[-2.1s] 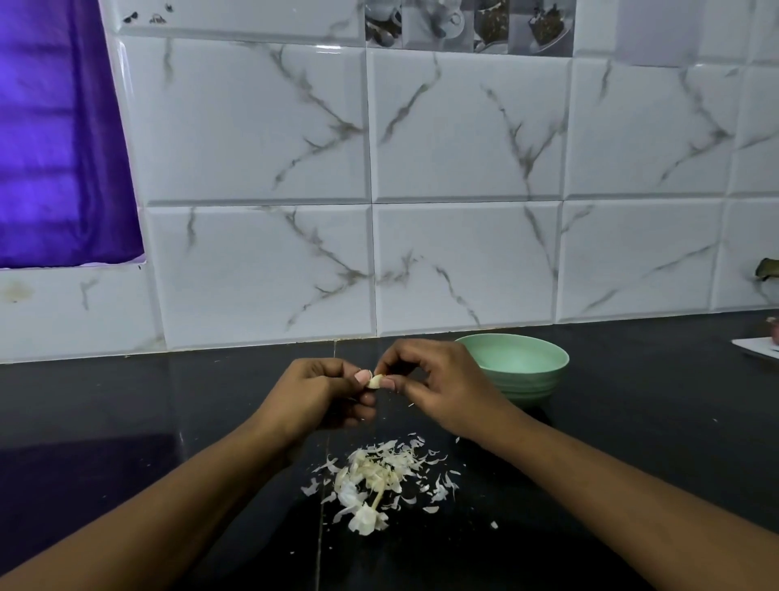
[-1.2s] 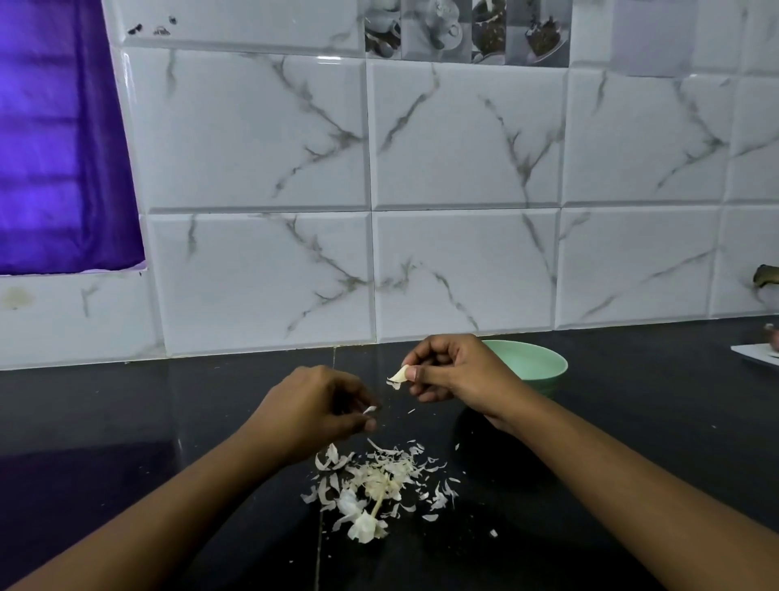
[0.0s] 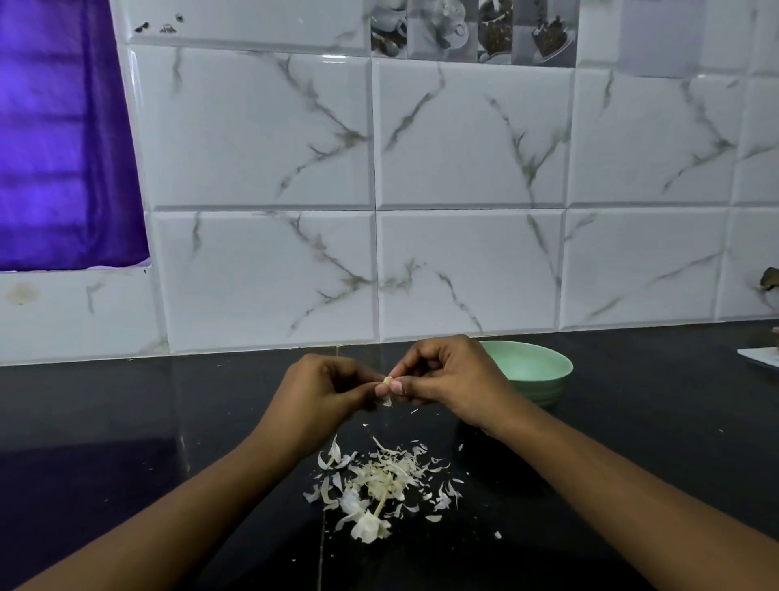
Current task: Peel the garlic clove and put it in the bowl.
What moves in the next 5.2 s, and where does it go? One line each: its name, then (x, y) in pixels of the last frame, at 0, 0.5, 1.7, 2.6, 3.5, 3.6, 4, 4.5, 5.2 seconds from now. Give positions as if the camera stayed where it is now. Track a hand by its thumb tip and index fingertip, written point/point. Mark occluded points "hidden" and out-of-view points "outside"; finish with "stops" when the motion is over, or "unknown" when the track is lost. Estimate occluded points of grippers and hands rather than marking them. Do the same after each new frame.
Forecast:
garlic clove: (387, 384) (382, 370) (384, 362) (379, 357) (380, 360) (377, 361) (378, 372) (385, 369) (389, 370)
left hand: (394, 389)/(394, 385) (379, 374)/(384, 375) (378, 366)/(383, 366) (376, 353)/(377, 351) (372, 361)/(376, 352) (371, 361)/(378, 347) (372, 367)/(378, 372) (381, 374)/(388, 367) (381, 376)/(381, 366)
right hand: (386, 386)/(390, 380) (394, 370)/(388, 362) (381, 376)/(387, 358) (383, 360)/(380, 371) (394, 376)/(403, 382) (391, 383)/(426, 389) (402, 413)/(384, 375) (385, 372)/(389, 372) (388, 355)/(405, 381)

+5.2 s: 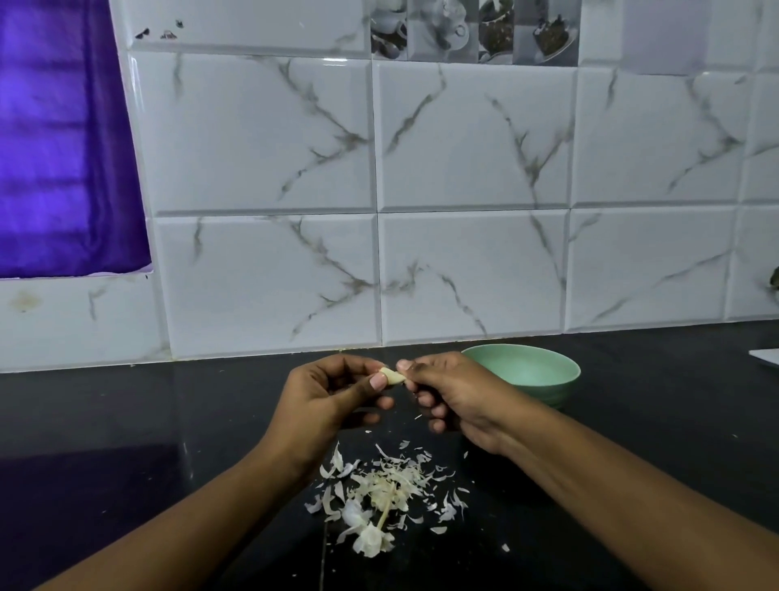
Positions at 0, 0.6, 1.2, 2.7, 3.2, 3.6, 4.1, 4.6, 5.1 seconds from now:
garlic clove: (392, 377) (381, 373) (372, 380) (384, 369) (387, 368) (386, 365) (400, 372) (402, 370) (392, 376)
left hand: (383, 383)/(384, 373) (374, 374)/(379, 367) (367, 366)/(375, 381) (380, 377)/(387, 366) (381, 377)/(390, 368) (378, 374)/(386, 359) (380, 374)/(381, 352) (370, 352)/(381, 360) (381, 381)/(391, 373)
right hand: (391, 361)/(409, 388) (407, 403)/(402, 398) (392, 408)/(398, 375) (387, 378)/(383, 341) (392, 375)/(388, 347) (403, 370)/(395, 344) (398, 380)/(398, 342) (405, 377)/(412, 347) (397, 378)/(406, 369)

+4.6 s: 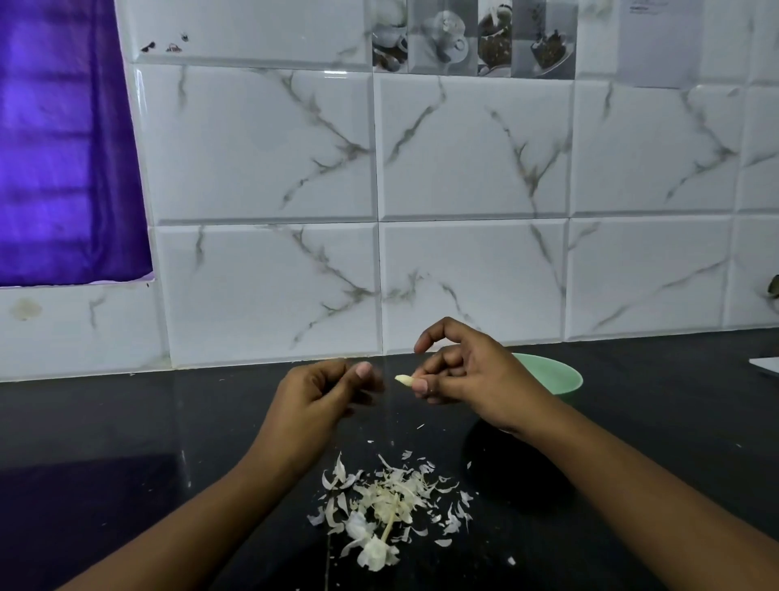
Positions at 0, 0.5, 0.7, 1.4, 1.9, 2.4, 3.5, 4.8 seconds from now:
garlic clove: (405, 380) (395, 386) (393, 383) (394, 388) (389, 382) (395, 392) stops
left hand: (374, 362)/(384, 369) (384, 391)/(394, 383) (382, 388)/(392, 382) (389, 395)/(394, 383) (380, 389)/(390, 386) (387, 388)/(392, 394) (390, 393)/(391, 387) (386, 380)/(397, 383)
right hand: (408, 387)/(415, 356) (401, 388)/(409, 379) (408, 371)/(412, 369) (400, 392)/(410, 367) (416, 355)/(410, 360) (398, 409)/(385, 352) (385, 404)/(389, 392) (393, 408)/(397, 385)

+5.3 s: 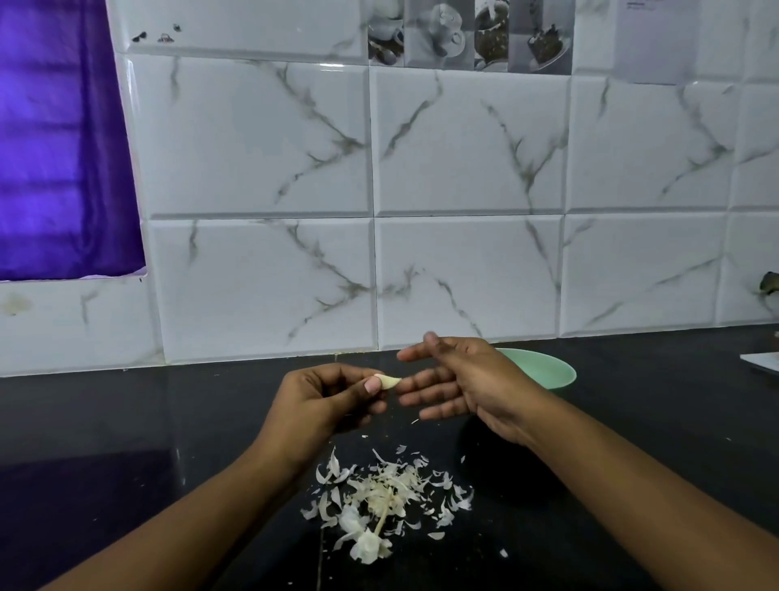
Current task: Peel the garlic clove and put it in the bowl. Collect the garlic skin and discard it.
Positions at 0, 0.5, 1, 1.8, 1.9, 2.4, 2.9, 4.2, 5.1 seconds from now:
garlic clove: (387, 381) (390, 390) (396, 394) (468, 340) (485, 342) (505, 376) hidden hidden hidden
left hand: (377, 387)/(385, 383) (381, 385)/(387, 389) (390, 403)/(388, 396) (439, 350)/(419, 344) (467, 340)/(451, 346) (460, 395)/(458, 380) (377, 365)/(375, 367) (324, 429)/(331, 419) (340, 444)/(329, 429)
right hand: (417, 339)/(396, 362) (394, 392)/(398, 384) (403, 364)/(402, 395) (478, 344)/(470, 335) (492, 346)/(485, 334) (524, 362)/(505, 351) (426, 392)/(395, 398) (391, 428)/(374, 426) (346, 438)/(342, 445)

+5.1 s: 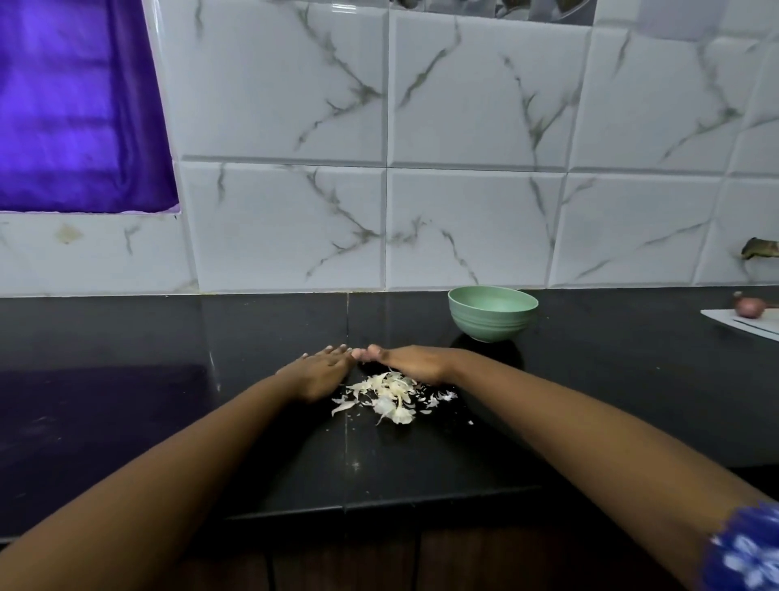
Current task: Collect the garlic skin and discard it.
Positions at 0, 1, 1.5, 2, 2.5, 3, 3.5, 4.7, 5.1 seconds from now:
pile of garlic skins: (389, 396) (411, 411) (412, 473) (410, 577) outside (377, 586) (382, 573) (380, 585) (379, 585)
left hand: (357, 353)/(347, 345) (383, 507)/(433, 515) (430, 533)/(503, 549) (428, 506)/(468, 491) (419, 531)/(443, 529) (386, 526)/(423, 516) (378, 535)/(443, 534) (384, 533)/(427, 529) (380, 540)/(438, 538)
right hand: (364, 346)/(358, 355) (417, 347)/(407, 369) (406, 414)/(381, 444) (398, 496)/(375, 514) (392, 566)/(370, 539) (394, 520)/(337, 516) (377, 384)/(366, 386) (400, 565)/(362, 501) (401, 496)/(374, 453)

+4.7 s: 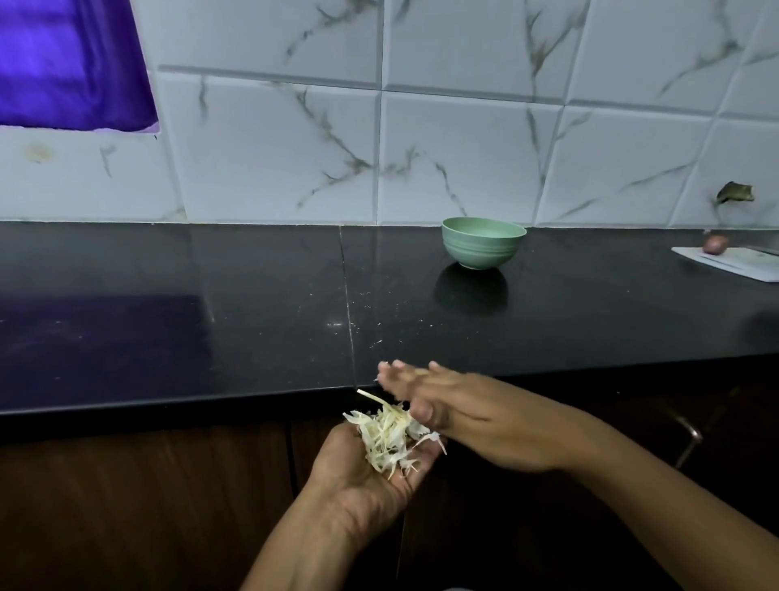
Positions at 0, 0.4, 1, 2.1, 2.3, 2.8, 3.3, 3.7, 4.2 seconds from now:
pile of garlic skins: (389, 436) (388, 437) (376, 437) (391, 435) (384, 433) (377, 433) (366, 435) stops
left hand: (387, 410)/(426, 402) (384, 415)/(435, 411) (377, 405)/(408, 399) (392, 416)/(434, 408) (382, 415)/(429, 408) (371, 415)/(419, 410) (365, 412)/(410, 407) (356, 419)/(399, 413) (356, 420)/(401, 415)
right hand: (410, 411)/(372, 378) (406, 373)/(383, 338) (397, 402)/(356, 383) (412, 335)/(371, 333) (411, 308)/(411, 291) (392, 293)/(367, 299) (343, 377)/(315, 348) (400, 377)/(365, 354) (345, 296)/(348, 287)

